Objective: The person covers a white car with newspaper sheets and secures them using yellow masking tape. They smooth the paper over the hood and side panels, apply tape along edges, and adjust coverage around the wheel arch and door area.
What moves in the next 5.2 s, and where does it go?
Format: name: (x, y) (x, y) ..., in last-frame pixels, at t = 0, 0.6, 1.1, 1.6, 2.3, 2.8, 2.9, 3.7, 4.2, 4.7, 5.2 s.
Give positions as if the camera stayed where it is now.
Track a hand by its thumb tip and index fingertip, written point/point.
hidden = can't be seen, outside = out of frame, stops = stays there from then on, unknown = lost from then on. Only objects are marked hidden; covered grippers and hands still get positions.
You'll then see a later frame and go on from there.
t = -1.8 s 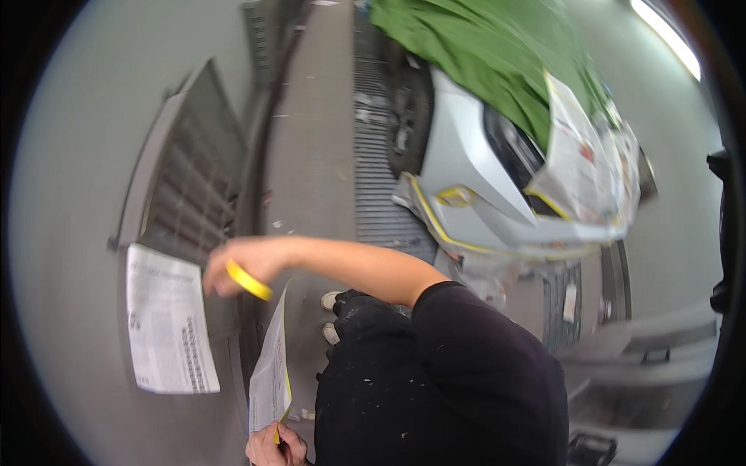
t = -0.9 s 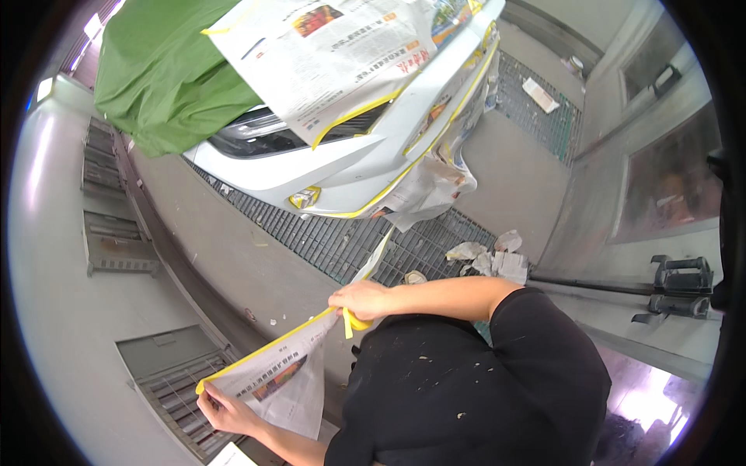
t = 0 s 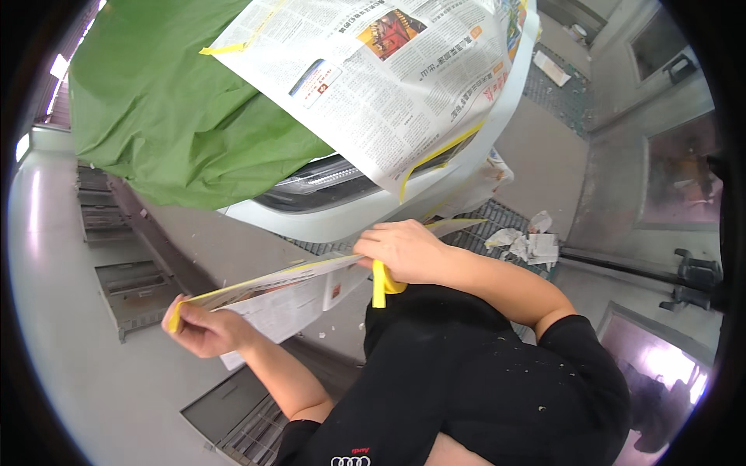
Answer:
newspaper sheet with yellow taped edge: (305, 295) (333, 263) (419, 185) (412, 173) (412, 190) (408, 189) (404, 190) (367, 180) (352, 150) (357, 160) (344, 171)
yellow masking tape roll: (388, 278) (383, 289) (396, 252) (389, 229) (388, 225) (387, 215) (385, 215) (354, 267) (309, 263) (265, 258) (256, 246)
left hand: (177, 309)/(180, 301) (258, 116)/(244, 108) (486, 84)/(482, 75) (477, 65)/(469, 53) (456, 114)/(463, 120) (446, 140)/(455, 138) (442, 147)/(450, 143) (390, 149)/(434, 159) (387, 136)/(430, 153) (412, 115)/(433, 149) (398, 133)/(434, 159)
right hand: (366, 262)/(367, 253) (378, 267)/(376, 262) (400, 227)/(389, 229) (395, 204)/(381, 208) (396, 200)/(383, 210) (396, 194)/(383, 200) (392, 192)/(382, 197) (352, 246)/(346, 249) (311, 242)/(310, 238) (264, 235)/(305, 226) (249, 227)/(306, 218)

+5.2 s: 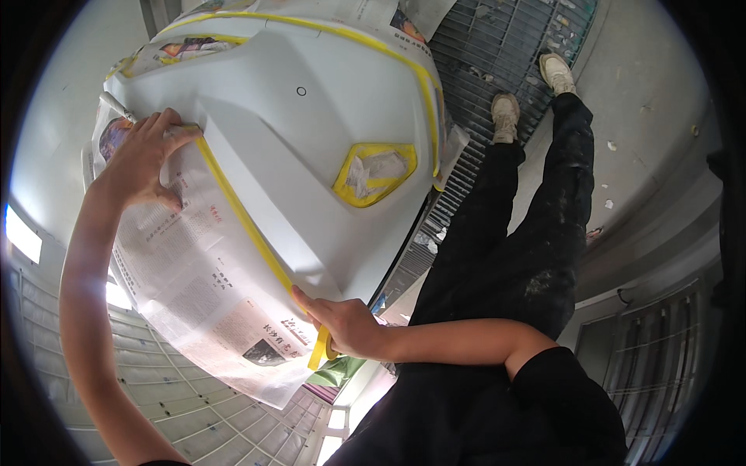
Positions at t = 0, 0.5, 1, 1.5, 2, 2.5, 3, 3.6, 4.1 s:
newspaper sheet with yellow taped edge: (198, 274) (195, 271) (193, 269) (190, 272) (191, 271) (174, 247) (190, 262) (212, 291) (201, 286)
yellow masking tape roll: (323, 346) (320, 349) (318, 344) (319, 344) (316, 343) (320, 343) (383, 323) (194, 352) (332, 328)
left hand: (167, 213)/(194, 133) (167, 213)/(197, 135) (170, 217)/(199, 144) (193, 239)/(210, 171) (208, 258)/(219, 195) (242, 299)/(254, 252) (213, 179)/(202, 139) (303, 341)/(267, 326) (229, 212)/(275, 210)
right hand: (318, 334)/(295, 285) (318, 337)/(287, 290) (319, 333)/(286, 289) (317, 331)/(285, 292) (317, 324)/(285, 286) (323, 327)/(287, 289) (374, 305)/(354, 282) (217, 327)/(217, 335) (340, 348)/(339, 345)

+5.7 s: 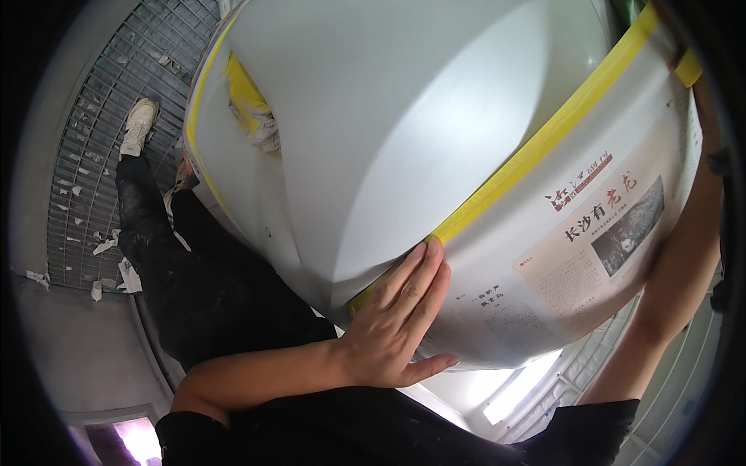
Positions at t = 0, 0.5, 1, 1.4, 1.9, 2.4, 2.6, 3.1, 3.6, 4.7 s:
newspaper sheet with yellow taped edge: (554, 262) (562, 256) (581, 238) (590, 219) (619, 195) (618, 197) (616, 186) (619, 191) (627, 173) (629, 192)
yellow masking tape roll: hidden (658, 66) (666, 86) (671, 100) (668, 100) (693, 149) (679, 127) (682, 137) (685, 114) (659, 167)
left hand: (458, 356)/(443, 264) (464, 352)/(461, 232) (481, 358)/(477, 248) (498, 358)/(485, 215) (493, 357)/(485, 209) (510, 370)/(500, 207) (514, 372)/(505, 206) (528, 357)/(509, 205) (528, 367)/(514, 200) (605, 193)/(565, 133)

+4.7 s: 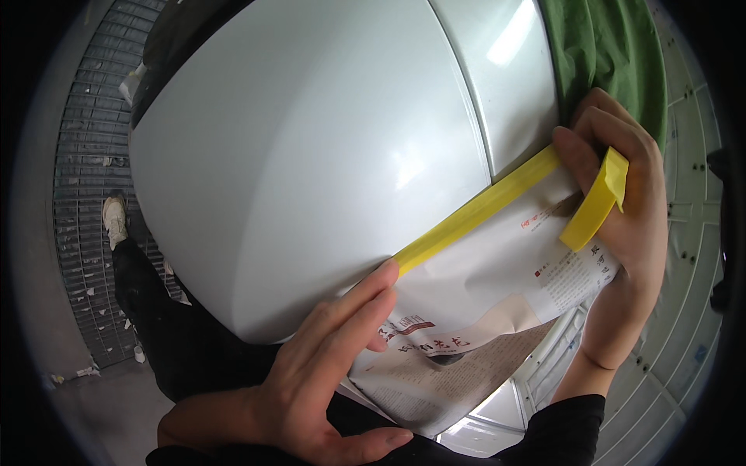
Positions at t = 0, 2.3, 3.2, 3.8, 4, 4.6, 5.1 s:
newspaper sheet with yellow taped edge: (478, 309) (333, 300) (412, 327) (462, 354) (437, 370) (467, 318) (455, 274)
yellow masking tape roll: (594, 202) (500, 374) (341, 360) (323, 342) (329, 343) (335, 337) (359, 336)
left hand: (397, 348)/(374, 262) (270, 349)/(276, 308) (456, 396)/(469, 381) (437, 369)/(441, 360) (439, 393)/(442, 389) (435, 328)/(444, 323) (431, 294)/(438, 289)
right hand: (561, 133)/(587, 156) (514, 364)/(506, 359) (366, 357)/(367, 338) (349, 336)/(346, 317) (357, 336)/(357, 318) (359, 328)/(362, 320) (381, 329)/(381, 317)

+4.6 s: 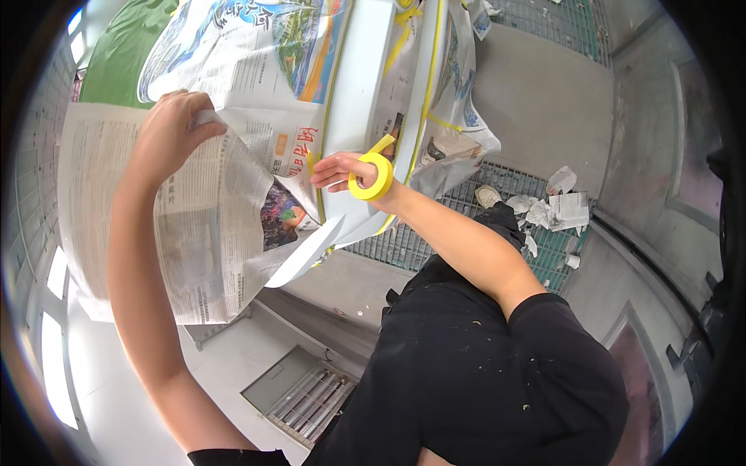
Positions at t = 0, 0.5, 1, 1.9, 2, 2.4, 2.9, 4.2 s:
newspaper sheet with yellow taped edge: (186, 216) (201, 192) (206, 185) (192, 177) stops
yellow masking tape roll: (371, 176) (363, 140) (314, 183) (281, 160) (296, 190) (318, 256) (336, 268) (335, 216)
left hand: (215, 130)/(203, 121) (227, 113)/(220, 99) (246, 94)/(233, 76) (263, 105)/(266, 102) (256, 96)/(261, 93) (250, 67)/(251, 63) (254, 66)/(235, 57) (313, 207)/(306, 195)
right hand: (336, 157)/(313, 170) (325, 116)/(311, 122) (283, 178)/(278, 165) (272, 172)/(276, 139) (284, 199)/(295, 166) (313, 242)/(310, 234) (331, 243)/(329, 248) (330, 224)/(309, 187)

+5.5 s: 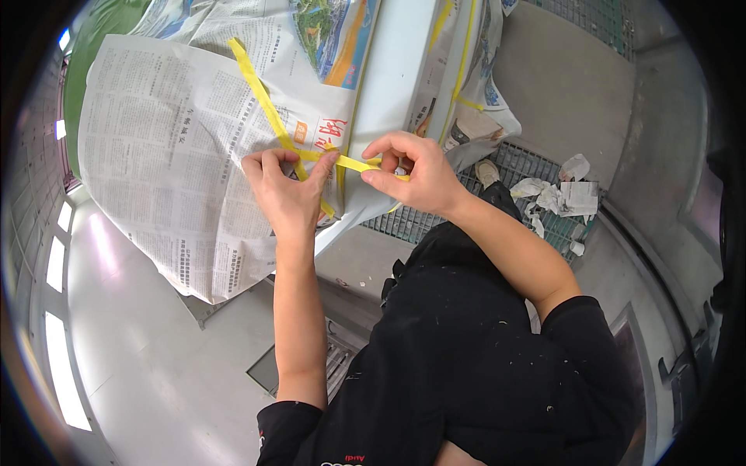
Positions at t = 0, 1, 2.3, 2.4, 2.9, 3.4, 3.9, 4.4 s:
yellow masking tape roll: (393, 178) (309, 109) (358, 101) (359, 94) (492, 156) (469, 177) (390, 220) (314, 319)
left hand: (334, 155)/(292, 161) (222, 41)/(230, 35) outside outside (239, 28)/(232, 21) (344, 83)/(263, 35) (376, 215)/(356, 189) (291, 318)/(292, 317)
right hand: (370, 179)/(372, 163) (291, 114)/(300, 93) (351, 93)/(348, 91) (364, 69)/(365, 72) (490, 147)/(492, 125) (475, 147)/(467, 153) (397, 228)/(378, 193) (320, 328)/(311, 313)

